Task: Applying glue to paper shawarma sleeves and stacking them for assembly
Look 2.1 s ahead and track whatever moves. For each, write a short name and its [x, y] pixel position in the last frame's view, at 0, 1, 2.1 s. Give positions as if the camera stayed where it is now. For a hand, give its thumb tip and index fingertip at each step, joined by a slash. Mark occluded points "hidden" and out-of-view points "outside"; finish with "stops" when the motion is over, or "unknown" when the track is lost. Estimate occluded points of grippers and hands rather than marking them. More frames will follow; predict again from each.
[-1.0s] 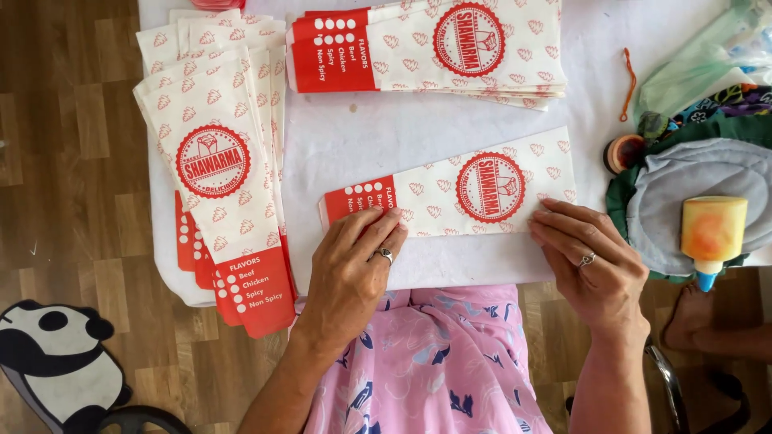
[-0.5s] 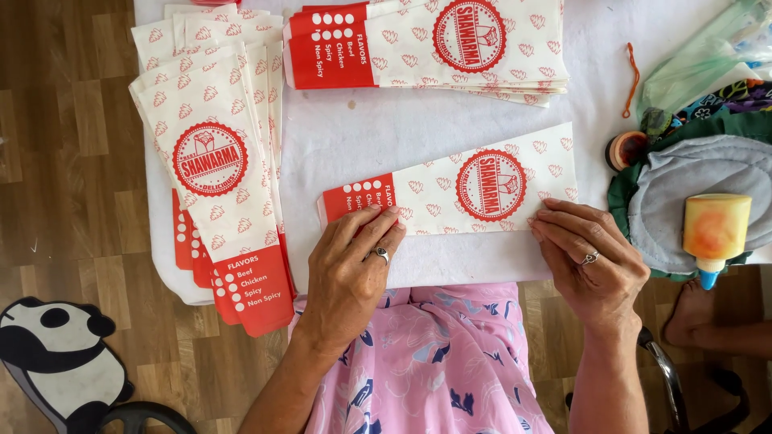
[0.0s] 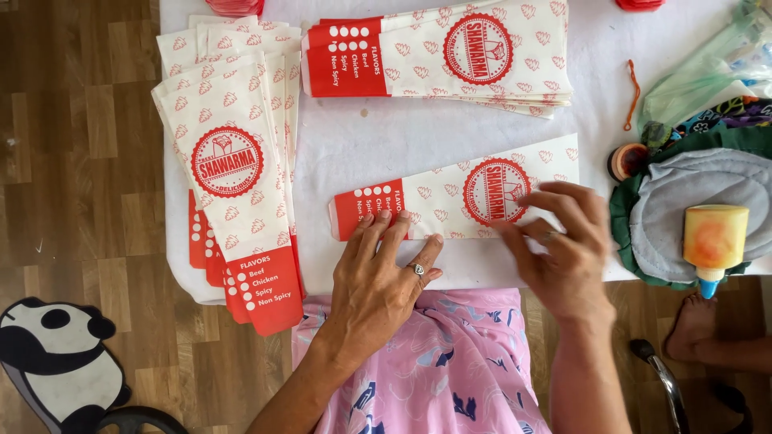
red and white paper shawarma sleeve: [463, 198] [459, 199] [433, 68]
red and white paper shawarma sleeve: [234, 187] [234, 187] [235, 216]
left hand: [436, 269]/[438, 238] [443, 228]/[386, 167] [202, 260]/[168, 243]
right hand: [493, 223]/[513, 232] [489, 230]/[511, 145] [464, 124]/[457, 71]

